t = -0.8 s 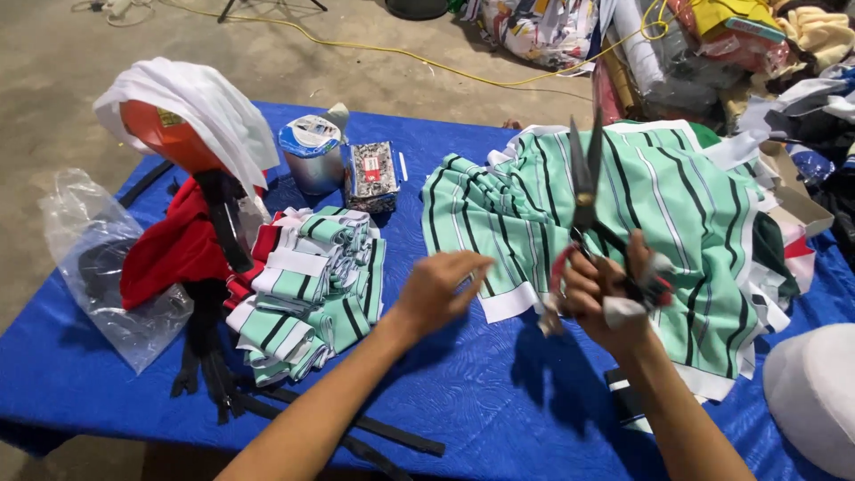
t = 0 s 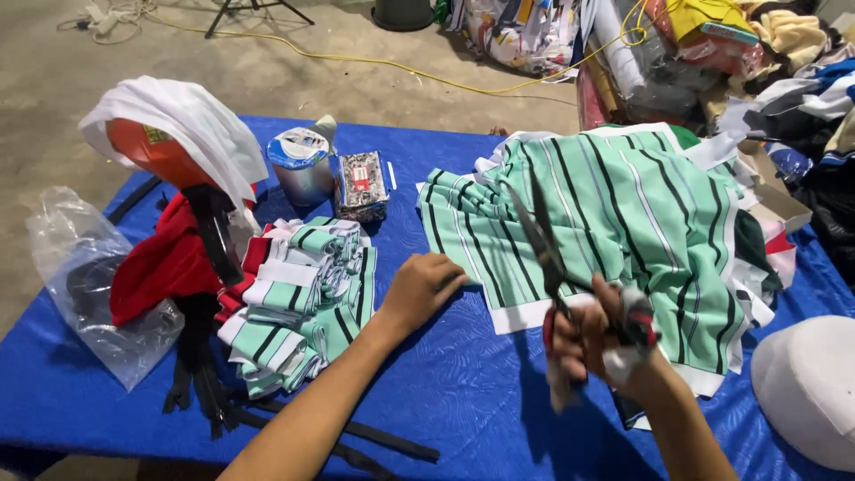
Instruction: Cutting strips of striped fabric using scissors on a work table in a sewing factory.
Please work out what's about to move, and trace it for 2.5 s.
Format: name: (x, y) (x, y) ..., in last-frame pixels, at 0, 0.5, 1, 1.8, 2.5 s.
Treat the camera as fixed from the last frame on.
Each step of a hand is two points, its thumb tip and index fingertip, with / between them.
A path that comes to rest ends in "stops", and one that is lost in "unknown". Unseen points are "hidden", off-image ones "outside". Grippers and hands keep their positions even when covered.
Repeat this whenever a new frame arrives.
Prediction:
large black tailor scissors with wrapped handles: (557, 279) (539, 380) (504, 330) (504, 326) (505, 335)
left hand: (467, 281)/(461, 279) (461, 252)/(458, 260) (476, 270)/(467, 266) (461, 270)/(453, 245) (466, 289)/(470, 259)
right hand: (599, 282)/(569, 343) (586, 395)/(578, 463) (528, 335)/(528, 393) (523, 322)/(515, 380) (521, 337)/(514, 396)

